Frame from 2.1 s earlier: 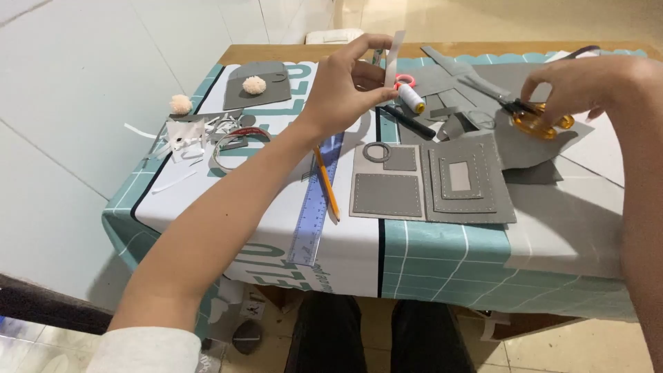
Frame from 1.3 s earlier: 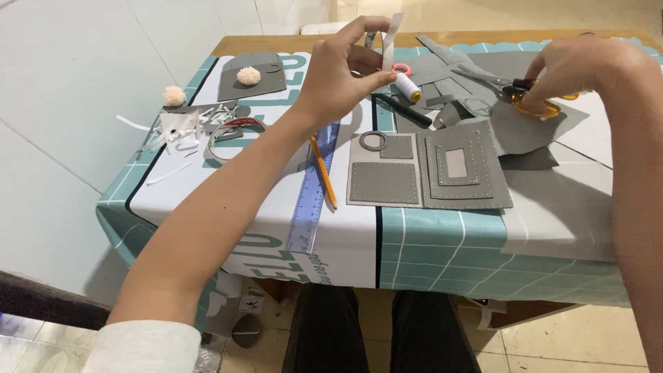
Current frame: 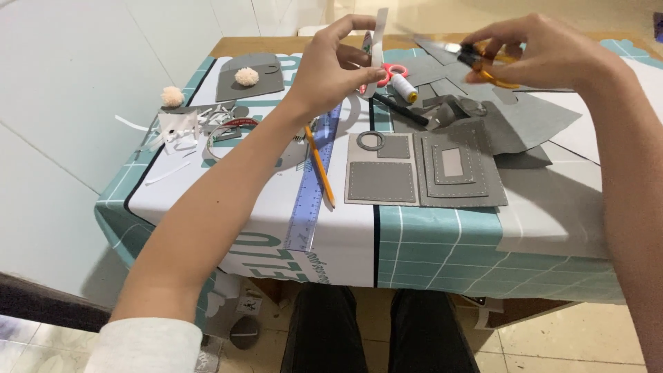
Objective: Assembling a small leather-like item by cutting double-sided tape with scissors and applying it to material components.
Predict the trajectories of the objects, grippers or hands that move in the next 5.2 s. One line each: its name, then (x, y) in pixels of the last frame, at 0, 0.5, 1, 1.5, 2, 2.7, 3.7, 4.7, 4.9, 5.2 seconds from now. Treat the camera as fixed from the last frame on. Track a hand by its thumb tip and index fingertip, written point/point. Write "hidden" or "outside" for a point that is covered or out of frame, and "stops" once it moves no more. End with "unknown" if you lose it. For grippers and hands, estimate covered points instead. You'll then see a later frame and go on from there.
orange-handled scissors: (464, 53) (462, 54) (457, 65) (459, 65) (463, 28) (494, 24) (434, 59) (411, 68) (400, 78) (400, 71)
roll of double-sided tape: (371, 64) (375, 73) (377, 75) (383, 73) (406, 65) (446, 69) (467, 98) (468, 88) stops
white strip of double-sided tape: (380, 25) (389, 37) (395, 39) (397, 29) outside (399, 24) (363, 15) outside outside (371, 6)
left hand: (390, 75)/(383, 31) (392, 86)/(390, 42) (395, 87)/(396, 45) (394, 85)/(397, 36) (418, 104)/(395, 1) (401, 37)/(402, 33) (365, 27)/(365, 20) (363, 3)/(361, 3) (362, 2)/(364, 4) (364, 11)/(371, 15)
right hand: (468, 79)/(462, 58) (467, 82)/(459, 50) (467, 87)/(454, 58) (482, 71)/(458, 69) (444, 42)/(442, 44) (465, 39)/(469, 42) (419, 86)/(416, 75) (402, 86)/(393, 77) (385, 96)/(383, 82) (386, 91)/(379, 74)

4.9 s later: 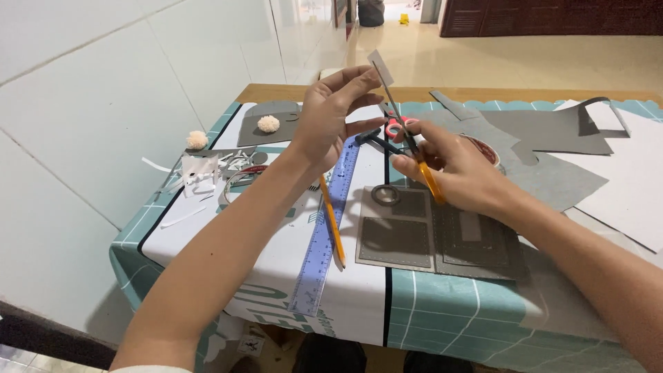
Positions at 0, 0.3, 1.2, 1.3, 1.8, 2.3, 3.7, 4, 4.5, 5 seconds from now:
orange-handled scissors: (410, 140) (410, 134) (409, 135) (409, 136) (411, 136) (411, 134) (420, 133) (418, 136) (432, 129) (413, 133)
white strip of double-sided tape: (380, 68) (384, 74) (383, 76) (383, 76) (383, 77) (383, 75) (366, 43) (371, 53) (341, 36) (381, 63)
left hand: (375, 72)/(377, 72) (376, 79)/(383, 82) (378, 84)/(384, 78) (379, 85)/(383, 78) (380, 84)/(384, 79) (376, 81)/(384, 80) (374, 99)/(363, 44) (372, 105)/(364, 57) (337, 41)/(344, 44) (373, 66)/(381, 63)
right hand: (395, 158)/(394, 142) (395, 154)/(390, 135) (393, 158)/(391, 134) (395, 157)/(393, 134) (394, 158)/(392, 135) (393, 156)/(394, 143) (415, 162)/(422, 125) (412, 167)/(417, 127) (411, 147)/(425, 131) (404, 159)/(395, 142)

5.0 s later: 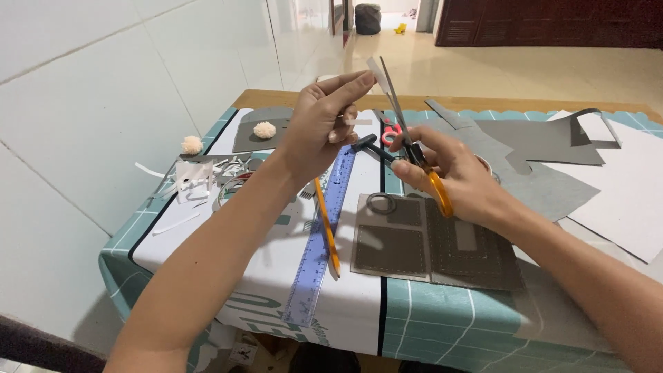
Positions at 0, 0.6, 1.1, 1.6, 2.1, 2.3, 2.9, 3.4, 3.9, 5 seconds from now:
white strip of double-sided tape: (377, 74) (378, 78) (383, 82) (383, 84) (384, 83) (384, 84) (384, 84) (388, 90) (388, 91) (381, 95)
narrow sliver of double-sided tape: hidden (368, 127) (370, 130) (370, 130) (370, 132) (370, 133) (371, 133) (381, 143) (375, 144) (367, 144)
left hand: (369, 76)/(378, 74) (376, 85)/(380, 78) (378, 88)/(382, 82) (376, 87)/(383, 81) (380, 90)/(385, 84) (380, 90)/(386, 85) (378, 89)/(385, 84) (387, 90)/(388, 90) (387, 91)/(385, 93) (382, 90)/(380, 93)
right hand: (399, 169)/(391, 151) (394, 169)/(390, 149) (395, 167)/(391, 146) (392, 167)/(389, 147) (393, 165)/(390, 145) (392, 165)/(389, 145) (391, 164)/(389, 143) (390, 161)/(394, 150) (388, 161)/(395, 153) (385, 164)/(390, 157)

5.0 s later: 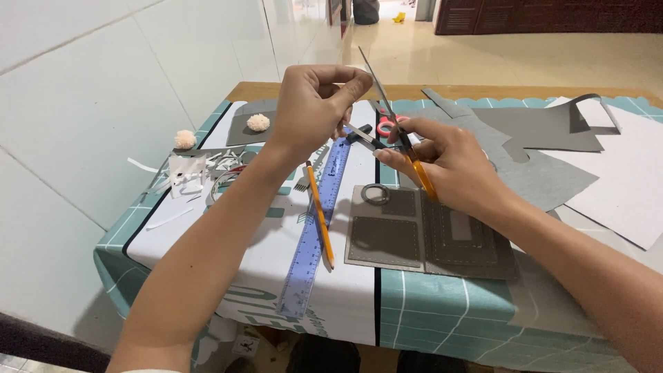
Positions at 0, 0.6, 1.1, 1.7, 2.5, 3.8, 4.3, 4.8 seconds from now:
orange-handled scissors: (402, 135) (405, 134) (417, 118) (403, 140) (409, 139) (397, 161) stops
white strip of double-sided tape: (373, 83) (372, 83) (343, 61) hidden hidden (372, 83) (369, 76) (371, 75)
narrow sliver of double-sided tape: (359, 134) (356, 138) (361, 127) (366, 114) (371, 90) hidden hidden (374, 157)
gray leather ring: (375, 194) (375, 194) (375, 194) (375, 194) (375, 194) (375, 194) (386, 196) (404, 151)
left hand: (373, 78)/(372, 81) (370, 81)/(374, 87) (339, 58)/(343, 63) (361, 102)/(337, 5) (352, 80)/outside (376, 105)/(366, 84) (376, 99)/(363, 80) (375, 96)/(364, 79)
right hand: (378, 154)/(384, 147) (380, 156)/(389, 149) (395, 143)/(424, 125) (396, 168)/(405, 124) (399, 163)/(412, 132) (384, 188)/(380, 175) (392, 188)/(385, 187) (413, 161)/(407, 145)

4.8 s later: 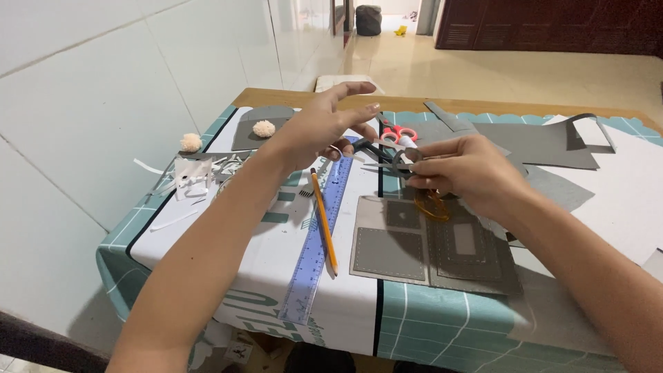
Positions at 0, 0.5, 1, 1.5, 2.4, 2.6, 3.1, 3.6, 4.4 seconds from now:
white strip of double-sided tape: (377, 87) (385, 94) stops
narrow sliver of double-sided tape: (377, 166) (401, 150) (403, 149) (403, 151) (403, 151) (403, 151) (403, 151) (403, 151) (400, 144)
left hand: (381, 107)/(370, 90) (391, 150)/(380, 96) (391, 147)/(378, 100) (392, 149)/(378, 101) (392, 149)/(380, 102) (392, 150)/(380, 102) (392, 148)/(380, 100) stops
right hand: (414, 171)/(409, 155) (407, 167)/(400, 158) (407, 162)/(400, 156) (408, 163)/(400, 157) (408, 163)/(402, 157) (407, 165)/(403, 158) (405, 164)/(401, 158) (405, 159)/(400, 157) (407, 152)/(400, 149)

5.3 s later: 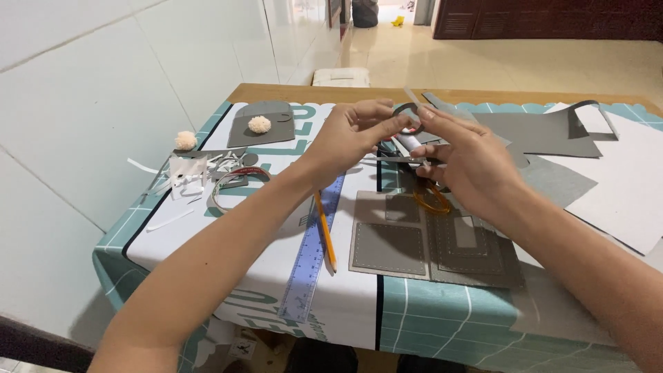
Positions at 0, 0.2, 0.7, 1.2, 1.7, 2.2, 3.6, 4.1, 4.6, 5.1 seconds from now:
orange-handled scissors: (414, 164) (414, 164) (414, 164) (414, 164) (415, 165) (418, 163) (404, 159) (392, 135) (382, 135) (389, 126)
white strip of double-sided tape: (411, 97) (407, 97) (403, 82) (402, 87) (375, 71) (352, 58) hidden (330, 44) (342, 55) (350, 55)
narrow sliver of double-sided tape: hidden hidden hidden hidden (382, 118) (374, 98) (365, 93) (353, 76) hidden hidden
gray leather ring: (407, 118) (404, 120) (402, 137) (391, 125) (365, 107) (349, 95) (341, 87) (326, 74) (346, 84) (359, 88)
left hand: (408, 120)/(416, 121) (407, 113)/(415, 118) (396, 119)/(402, 85) (400, 117)/(402, 91) (368, 94)/(366, 78) (356, 84)/(349, 58) (353, 69)/(346, 67) (321, 51)/(326, 53) (340, 62)/(346, 60) (350, 67)/(357, 61)
right hand: (420, 116)/(410, 112) (418, 115)/(403, 113) (412, 127)/(400, 121) (409, 132)/(394, 104) (428, 201)/(415, 169) (439, 189)/(441, 181) (432, 174)/(423, 137) (394, 157)/(381, 125) (383, 159)/(372, 130) (386, 152)/(372, 129)

